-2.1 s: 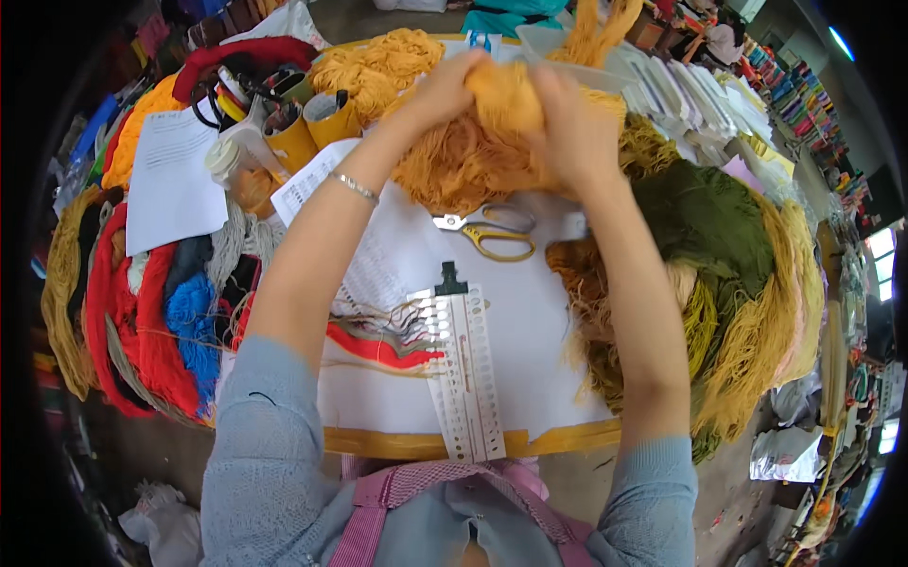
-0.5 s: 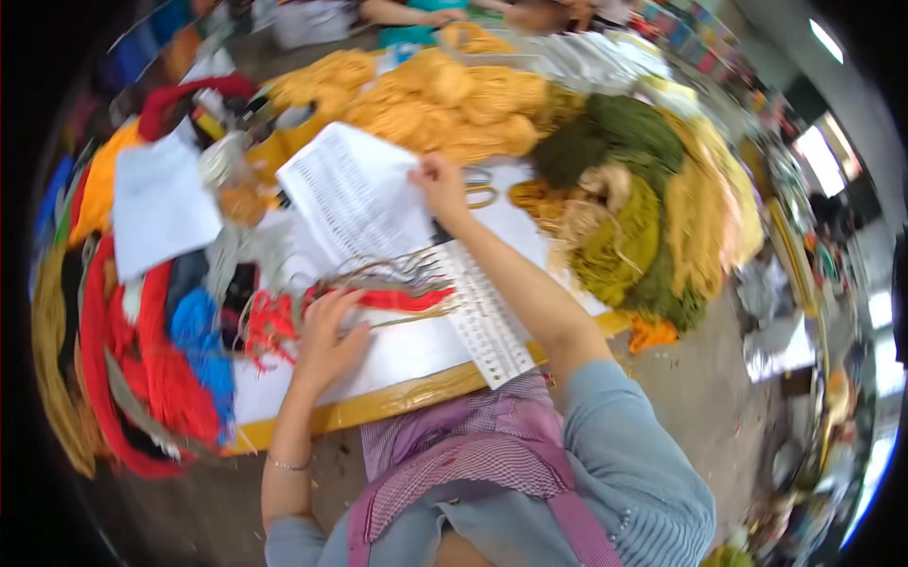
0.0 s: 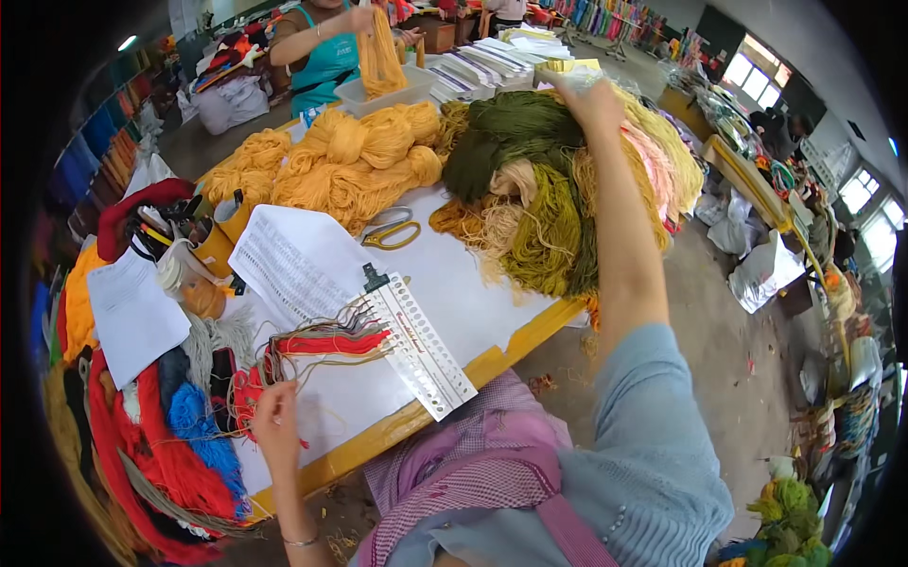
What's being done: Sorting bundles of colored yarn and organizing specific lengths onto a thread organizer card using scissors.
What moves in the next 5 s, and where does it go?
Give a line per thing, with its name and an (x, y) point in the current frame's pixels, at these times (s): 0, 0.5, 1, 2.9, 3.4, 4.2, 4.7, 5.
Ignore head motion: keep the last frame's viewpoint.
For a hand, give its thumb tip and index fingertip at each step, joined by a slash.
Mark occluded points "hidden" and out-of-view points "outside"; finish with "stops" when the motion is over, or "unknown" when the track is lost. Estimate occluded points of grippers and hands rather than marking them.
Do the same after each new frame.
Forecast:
mustard yarn hank: hidden hidden hidden (692, 414) (668, 496) outside (228, 522) (282, 500)
twisted mustard yarn bundle: (624, 163) (608, 144) (581, 189) (498, 290) stops
left hand: (295, 389)/(298, 380) (395, 380)/(395, 365) (406, 300)/(427, 287) (621, 475)/(640, 337) (567, 496)/(580, 439) outside/(160, 508) (142, 533)/(118, 461) (158, 504)/(168, 471)
right hand: (562, 91)/(593, 99) (563, 152)/(572, 140) (512, 219)/(528, 195) unknown

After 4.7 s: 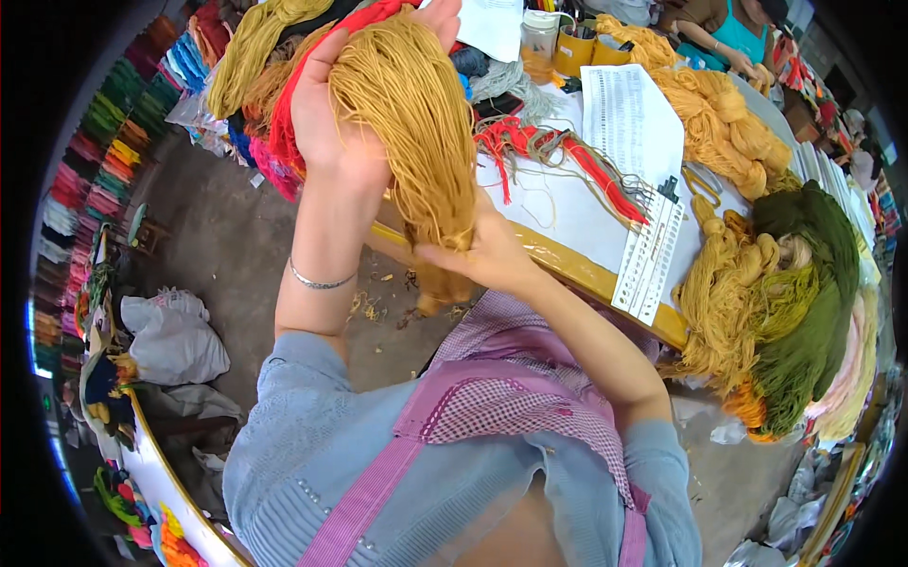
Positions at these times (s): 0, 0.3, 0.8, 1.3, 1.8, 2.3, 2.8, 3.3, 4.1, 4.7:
mustard yarn hank: (414, 135) (459, 190) (520, 244) (479, 115) (536, 177) (465, 222) (377, 198) (421, 151) (513, 183) (514, 174)
gold-handled scissors: (701, 183) (701, 183) (701, 183) (701, 183) (701, 183) (701, 183) (690, 183) (774, 222) (625, 260) (575, 287)
left hand: (339, 40)/(413, 0) (345, 84)/(390, 82) (540, 243)/(538, 275) (518, 98)/(513, 11) (321, 134)/(311, 69) (315, 246)/(329, 116) (334, 226)/(403, 125) (356, 83)/(434, 84) (466, 95)/(542, 106) (470, 100)/(551, 106)
right hand: (422, 247)/(435, 192) (536, 202)/(484, 236) (549, 191)/(502, 234) (451, 326)/(437, 317) (676, 175)/(711, 136) (641, 275)/(613, 269) (707, 195)/(707, 187) (787, 229)/(792, 231) (595, 299)/(596, 277) (619, 315)/(555, 334)

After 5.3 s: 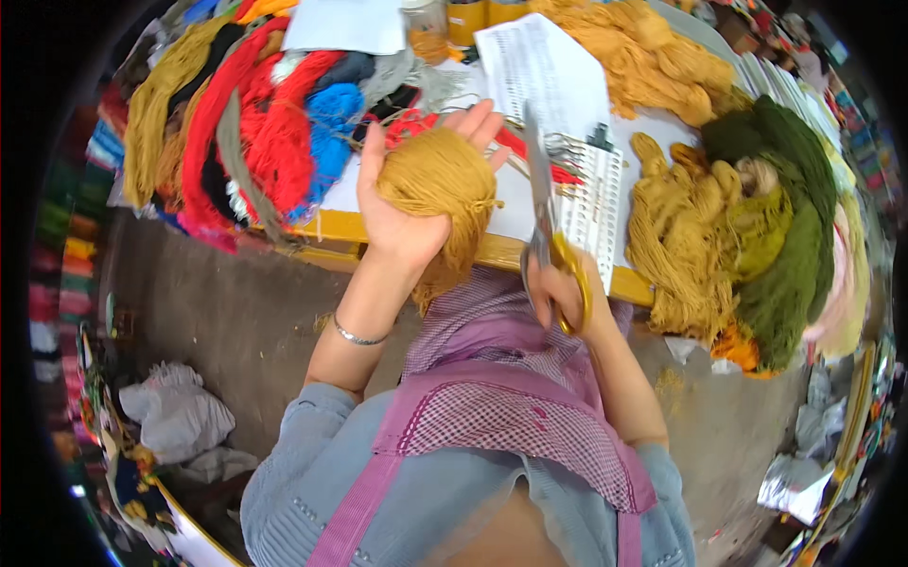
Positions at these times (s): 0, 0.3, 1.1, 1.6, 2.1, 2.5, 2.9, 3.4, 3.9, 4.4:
mustard yarn hank: (440, 191) (484, 196) (467, 186) (436, 196) (445, 202) (414, 183) (470, 234) (383, 256) (354, 240) (413, 206)
gold-handled scissors: (549, 234) (634, 199) (620, 246) (670, 220) (788, 298) (829, 381) (605, 214) (626, 204) (501, 244) (457, 292)
left hand: (378, 124)/(472, 107) (421, 121)/(522, 114) (413, 84)/(515, 85) (440, 102)/(472, 84) (468, 119)/(492, 102) (370, 91)/(447, 72) (579, 292)/(576, 162) (271, 301)/(254, 192) (248, 174)/(321, 135) (337, 137)/(428, 116)
right hand: (526, 268)/(531, 275) (567, 216)/(588, 215) (565, 258)/(583, 238) (620, 234)/(635, 236) (775, 279)/(778, 280) (814, 365)/(817, 375) (535, 270)/(573, 188) (592, 224)/(606, 202) (511, 301)/(515, 249) (506, 316)/(497, 326)

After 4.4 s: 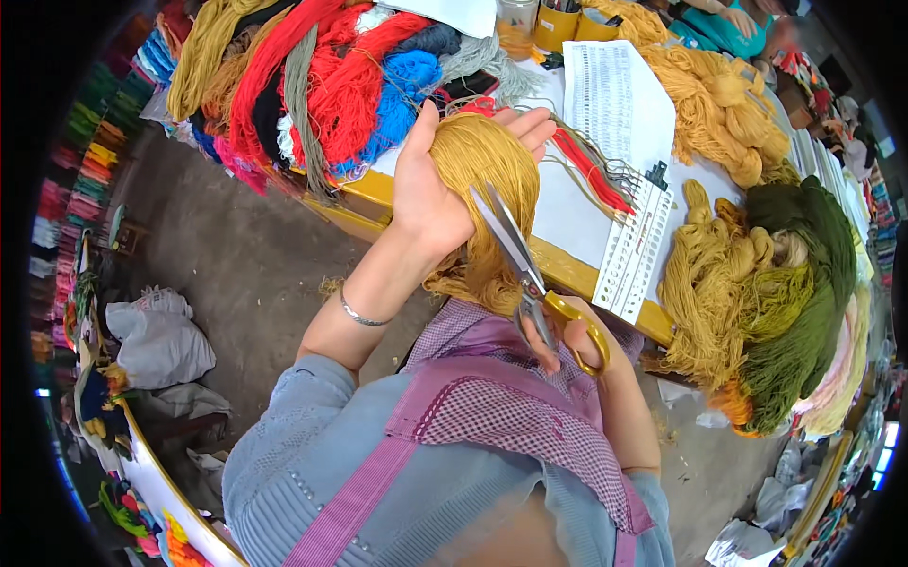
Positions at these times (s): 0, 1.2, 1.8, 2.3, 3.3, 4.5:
mustard yarn hank: (485, 191) (518, 221) (539, 238) (500, 208) (384, 231) (471, 176)
gold-handled scissors: (535, 288) (676, 212) (702, 248) (778, 418) (651, 254) (533, 296)
left hand: (430, 101)/(522, 109) (595, 241)/(599, 152) (612, 306)/(632, 202) (578, 237)/(579, 152) (221, 166)/(298, 99) (407, 110)/(500, 91)
right hand: (552, 323)/(531, 331) (595, 225)/(609, 225) (631, 263)/(653, 257) (725, 399)/(750, 382) (596, 281)/(615, 236) (548, 329)/(524, 339)

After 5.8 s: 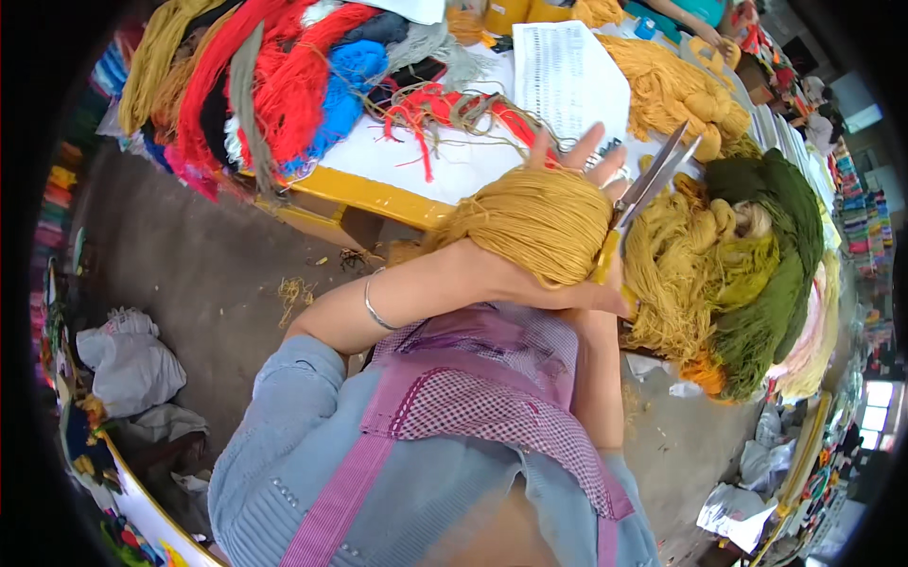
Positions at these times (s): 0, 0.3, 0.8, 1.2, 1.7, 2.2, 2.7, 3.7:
mustard yarn hank: (528, 224) (452, 207) (465, 177) (460, 187) (461, 117) (491, 160) (480, 182) (459, 183)
gold-handled scissors: (627, 213) (637, 208) (553, 140) (610, 203) (507, 228) (525, 202) (540, 225) (568, 219)
left hand: (604, 295)/(613, 177) (397, 161)/(390, 92) (410, 77)/(465, 64) (487, 84)/(520, 80) (544, 54)/(538, 28) (498, 128)/(520, 145) (533, 188)/(543, 199) (496, 206)/(468, 208)
right hand: (557, 279)/(601, 224) (568, 240)/(595, 211) (491, 165)/(525, 150) (541, 230)/(566, 204) (582, 234)/(427, 277) (552, 210)/(475, 234) (557, 230)/(506, 271) (592, 227)/(562, 285)

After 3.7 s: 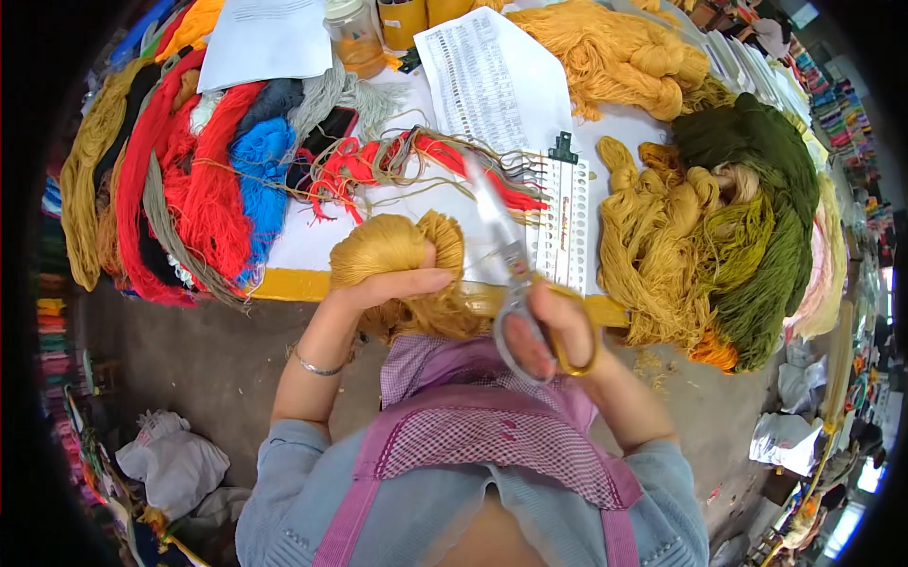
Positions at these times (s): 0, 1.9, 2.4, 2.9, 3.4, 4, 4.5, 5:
mustard yarn hank: (397, 262) (370, 403) (392, 374) (285, 375) (429, 254) (426, 248) (422, 246) (429, 262)
gold-handled scissors: (521, 276) (617, 136) stops
white thread organizer card: (559, 224) (559, 224) (559, 224) (533, 224) (534, 232) (520, 226) stops
left hand: (443, 275)/(416, 283) (302, 443)/(306, 413) (300, 373)/(381, 244) (195, 328)/(223, 236) (501, 239)/(501, 231) (499, 226)/(498, 229) (493, 232)/(473, 229) (412, 221)/(485, 201)
right hand: (549, 278)/(534, 341) (391, 402)/(362, 417) (398, 415)/(362, 392) (510, 289)/(532, 242) (523, 284)/(568, 229) (536, 280)/(548, 227) (523, 275)/(525, 233) (486, 256)/(482, 254)

